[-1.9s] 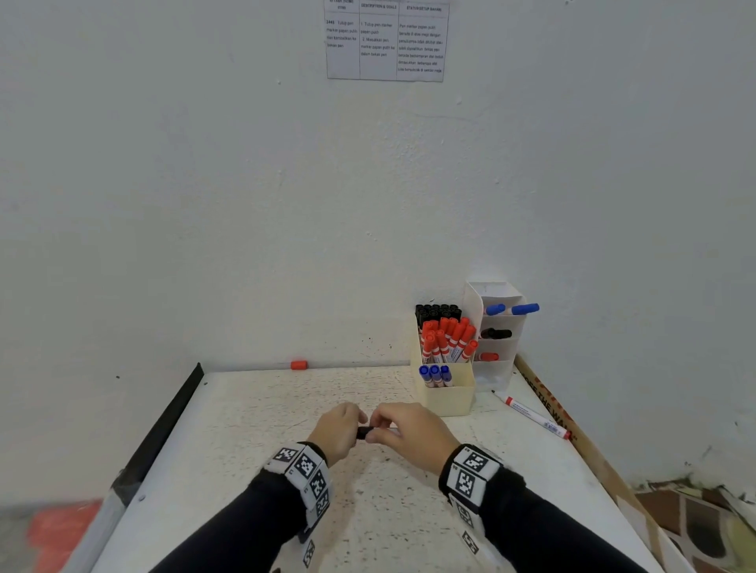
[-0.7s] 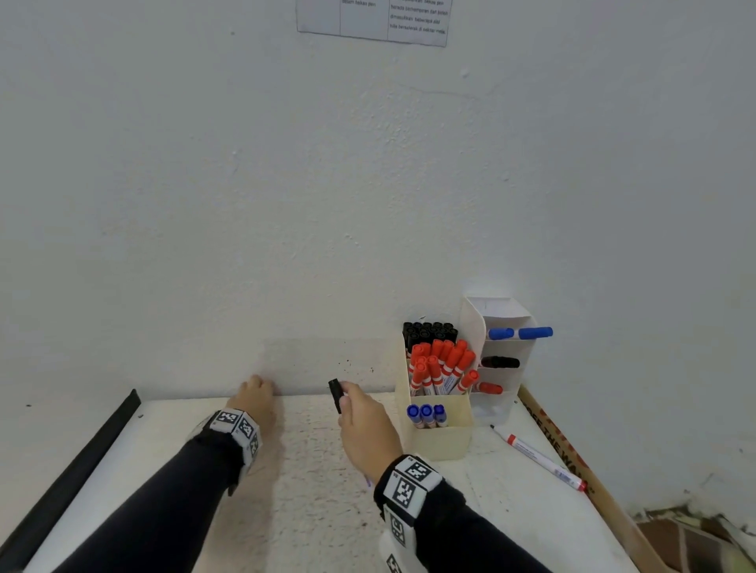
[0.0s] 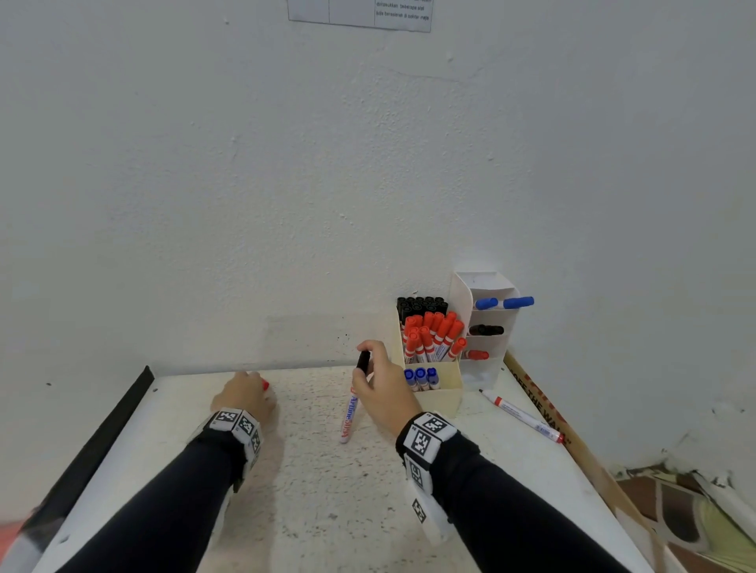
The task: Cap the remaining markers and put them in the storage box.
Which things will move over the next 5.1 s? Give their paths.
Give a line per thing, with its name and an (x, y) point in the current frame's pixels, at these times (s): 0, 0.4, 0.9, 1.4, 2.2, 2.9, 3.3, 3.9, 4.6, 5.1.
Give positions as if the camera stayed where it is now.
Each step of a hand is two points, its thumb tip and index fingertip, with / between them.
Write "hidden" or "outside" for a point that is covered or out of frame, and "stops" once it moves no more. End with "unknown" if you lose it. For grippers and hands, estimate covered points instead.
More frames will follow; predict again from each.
black-capped whiteboard marker: (353, 399) (357, 368) (527, 317) (538, 321) (496, 329) stops
red marker cap: (265, 385) (279, 393) (299, 403) (321, 416) (320, 419) (321, 420) (321, 421) (320, 437) (311, 444) (310, 450)
red whiteboard marker: (526, 418) (526, 418) (526, 418) (526, 418) (526, 418) (526, 418) (502, 422) (414, 468) (358, 449) (346, 463)
left hand: (266, 393)/(261, 387) (263, 393)/(262, 397) (311, 407)/(302, 409) (328, 413)/(323, 422) (329, 416)/(324, 424) (327, 415)/(322, 424) (318, 418)/(325, 416) (323, 430)/(328, 427) (302, 429)/(305, 436) (298, 434)/(307, 439)
right hand: (355, 369)/(354, 349) (362, 347)/(363, 330) (538, 297)/(535, 284) (561, 310)/(558, 305) (513, 314)/(510, 297) (518, 341)/(514, 333) (501, 414)/(505, 412) (443, 434)/(437, 424) (356, 453)/(351, 428) (335, 451)/(333, 442)

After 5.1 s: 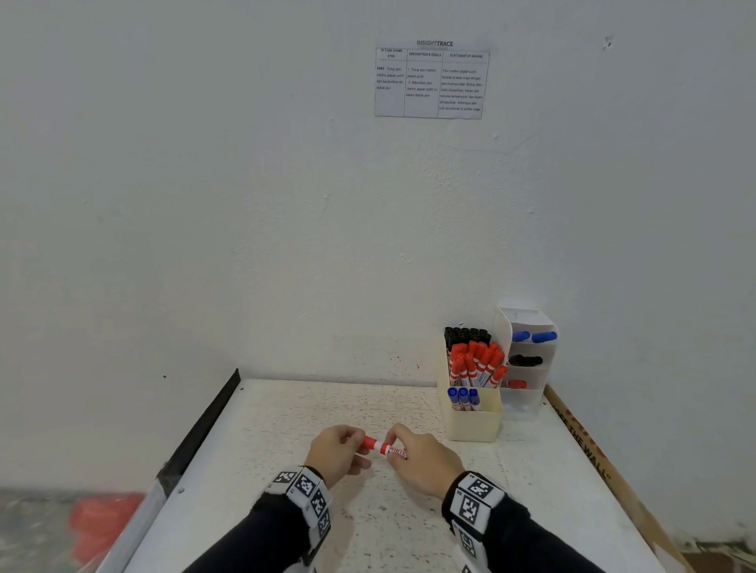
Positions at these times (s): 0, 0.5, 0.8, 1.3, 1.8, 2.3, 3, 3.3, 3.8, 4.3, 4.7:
red marker cap: (369, 443) (384, 448) (434, 402) (509, 334) (483, 331) (487, 328) (466, 332) (467, 333) (465, 346) hidden hidden
red whiteboard marker: (399, 452) (395, 454) (415, 434) (501, 345) (481, 349) (480, 348) (471, 351) (469, 353) (467, 360) hidden hidden
left hand: (358, 432)/(365, 437) (383, 408)/(382, 440) (409, 394)/(410, 423) (457, 403)/(450, 375) (474, 396)/(470, 386) (454, 398)/(443, 366) (473, 393)/(471, 385) (475, 395)/(469, 386) (473, 397)/(467, 384) (466, 397)/(466, 383) (464, 396)/(467, 388)
right hand: (388, 448)/(387, 442) (391, 447)/(384, 465) (408, 428)/(401, 444) (498, 337)/(502, 323) (477, 332)/(474, 324) (485, 325)/(477, 320) (469, 346)/(468, 329) (462, 339)/(461, 312) (470, 355)/(470, 333) (466, 359)/(468, 332) (487, 371)/(484, 351)

